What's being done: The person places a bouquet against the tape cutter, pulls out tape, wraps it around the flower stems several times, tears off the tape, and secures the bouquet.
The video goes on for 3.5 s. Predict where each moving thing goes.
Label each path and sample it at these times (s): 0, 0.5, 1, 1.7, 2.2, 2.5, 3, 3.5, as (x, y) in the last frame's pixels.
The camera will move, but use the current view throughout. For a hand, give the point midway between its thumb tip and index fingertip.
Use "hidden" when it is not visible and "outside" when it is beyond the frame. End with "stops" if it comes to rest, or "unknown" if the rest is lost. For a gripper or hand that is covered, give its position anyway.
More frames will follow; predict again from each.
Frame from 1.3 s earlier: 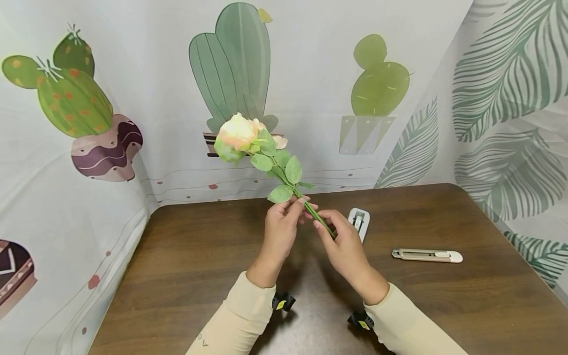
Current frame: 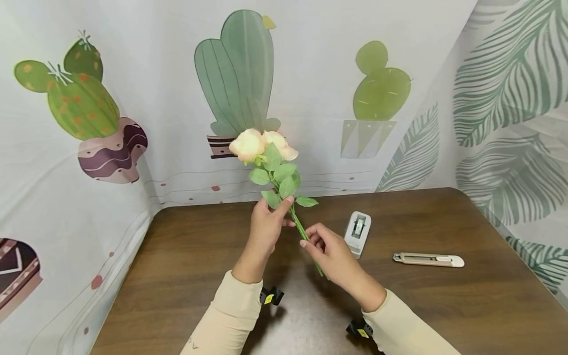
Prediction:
bouquet of peach roses: (281, 183) (280, 194) (285, 211) (288, 234) (286, 237) stops
left hand: (284, 194) (283, 205) (283, 222) (284, 243) (280, 250) stops
right hand: (296, 240) (291, 246) (289, 263) (291, 280) (290, 283) stops

